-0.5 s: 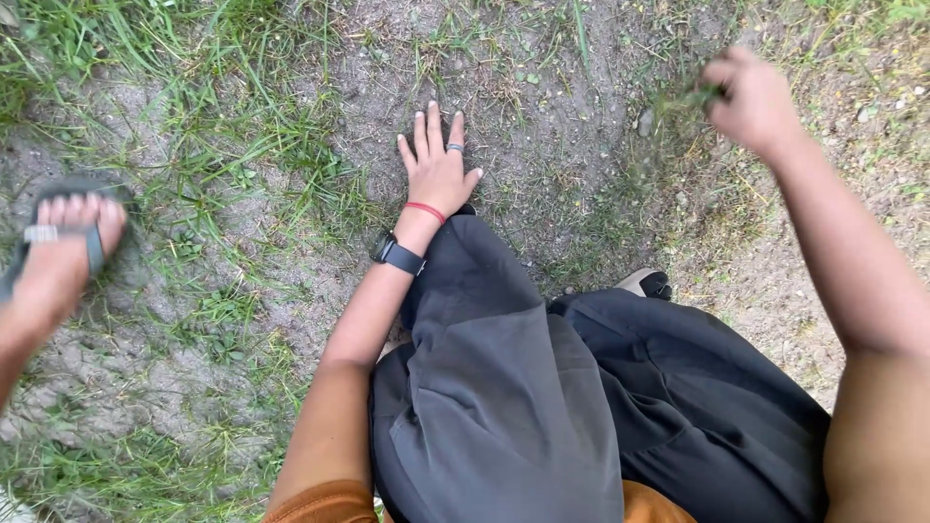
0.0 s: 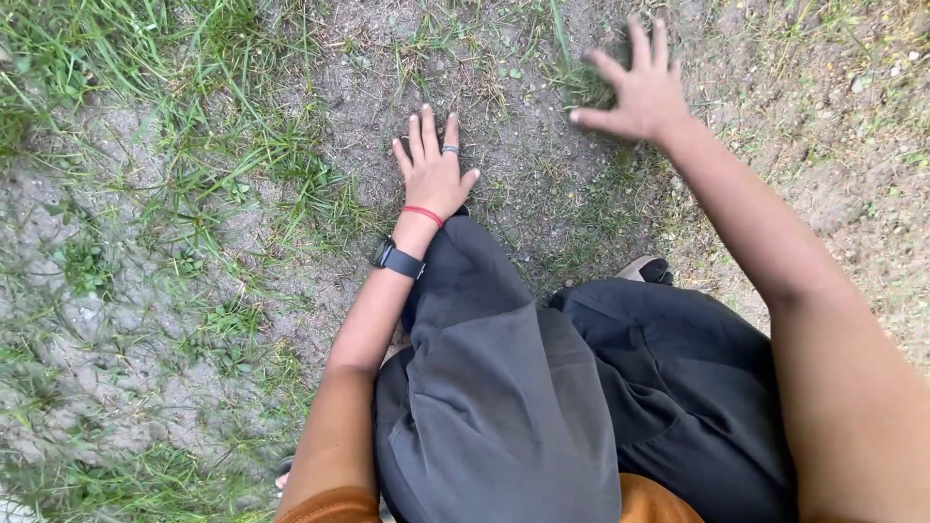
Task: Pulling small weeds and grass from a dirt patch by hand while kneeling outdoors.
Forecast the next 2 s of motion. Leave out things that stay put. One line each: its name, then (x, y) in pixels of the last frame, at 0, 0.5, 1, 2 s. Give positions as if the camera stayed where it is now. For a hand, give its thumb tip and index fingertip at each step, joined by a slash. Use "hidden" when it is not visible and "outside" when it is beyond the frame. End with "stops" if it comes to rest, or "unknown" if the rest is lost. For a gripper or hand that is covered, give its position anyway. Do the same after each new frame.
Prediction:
tuft of grass and weeds: hidden (585, 220) (626, 178) (845, 306)
left hand: (477, 171)/(451, 115) (481, 180)/(463, 123) (540, 219)/(573, 180) (539, 214)/(549, 200)
right hand: (568, 124)/(586, 56) (612, 224)/(596, 222) (651, 188)/(625, 174) (829, 303)/(847, 307)

